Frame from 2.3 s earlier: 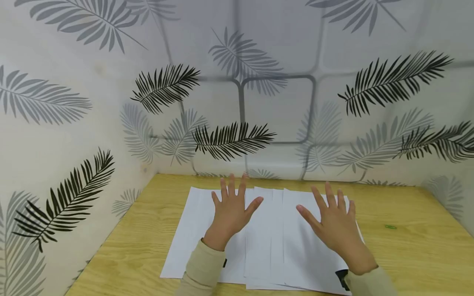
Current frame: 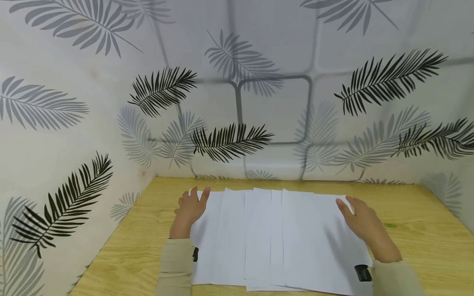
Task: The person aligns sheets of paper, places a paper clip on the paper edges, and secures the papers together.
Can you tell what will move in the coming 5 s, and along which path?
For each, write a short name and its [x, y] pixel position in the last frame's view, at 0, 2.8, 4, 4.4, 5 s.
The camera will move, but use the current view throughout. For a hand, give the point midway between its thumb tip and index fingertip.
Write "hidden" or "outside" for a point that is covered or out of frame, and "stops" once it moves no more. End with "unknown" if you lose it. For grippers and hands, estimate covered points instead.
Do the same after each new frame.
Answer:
left hand: [207, 184] [190, 210] [194, 208] stops
right hand: [335, 194] [355, 221] [351, 221] [350, 221] unknown

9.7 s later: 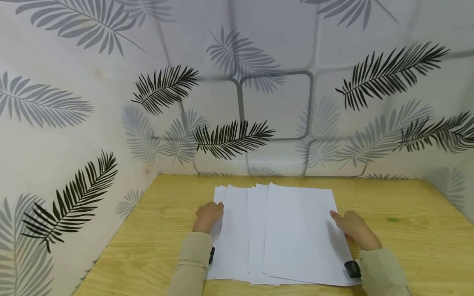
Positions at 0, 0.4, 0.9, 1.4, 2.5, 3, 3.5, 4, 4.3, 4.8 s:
left hand: [220, 202] [224, 203] [227, 203] [232, 203] [240, 203] [241, 203] [244, 204] [247, 206] stops
right hand: [331, 213] [330, 212] [327, 213] [325, 214] [319, 214] [315, 214] [311, 215] stops

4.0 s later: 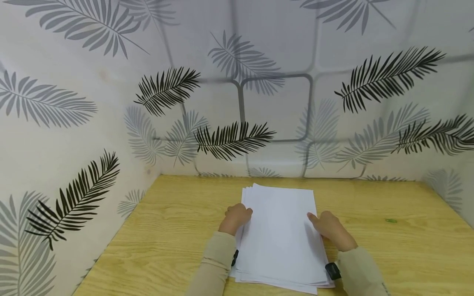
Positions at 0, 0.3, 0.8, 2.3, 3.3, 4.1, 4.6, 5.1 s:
stack of white paper sheets: [281, 235] [280, 235] [280, 235] [281, 234] [282, 224] [280, 214] [282, 201] [286, 187]
left hand: [247, 207] [248, 207] [248, 206] [247, 206] [250, 203] [246, 195] [245, 184] [248, 180]
right hand: [309, 215] [307, 215] [308, 214] [308, 217] [311, 219] [308, 209] [308, 188] [314, 181]

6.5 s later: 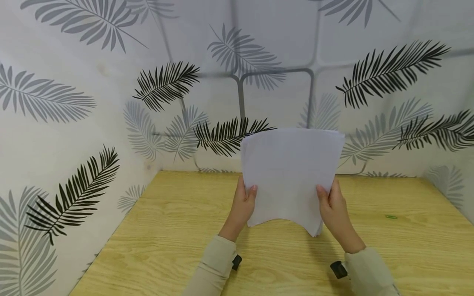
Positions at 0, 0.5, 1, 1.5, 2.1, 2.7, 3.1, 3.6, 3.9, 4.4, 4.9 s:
stack of white paper sheets: [288, 178] [287, 181] [287, 183] [286, 184] [286, 183] [286, 181] [287, 184] [289, 200] [289, 207] [290, 215] [290, 220]
left hand: [253, 176] [253, 174] [251, 156] [250, 150] [251, 154] [254, 157] [254, 155] [255, 156] [255, 160] [257, 167] [258, 171]
right hand: [315, 180] [312, 178] [313, 160] [312, 155] [308, 167] [306, 171] [308, 169] [310, 173] [309, 177] [308, 182] [308, 186]

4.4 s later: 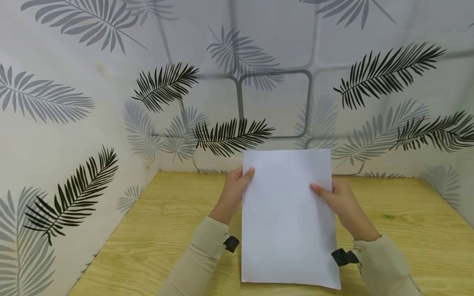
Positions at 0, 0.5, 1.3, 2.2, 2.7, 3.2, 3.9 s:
stack of white paper sheets: [288, 215] [289, 220] [292, 231] stops
left hand: [255, 167] [257, 172] [256, 181] stops
right hand: [307, 182] [307, 187] [309, 197] [316, 201] [324, 201] [336, 199] [356, 201]

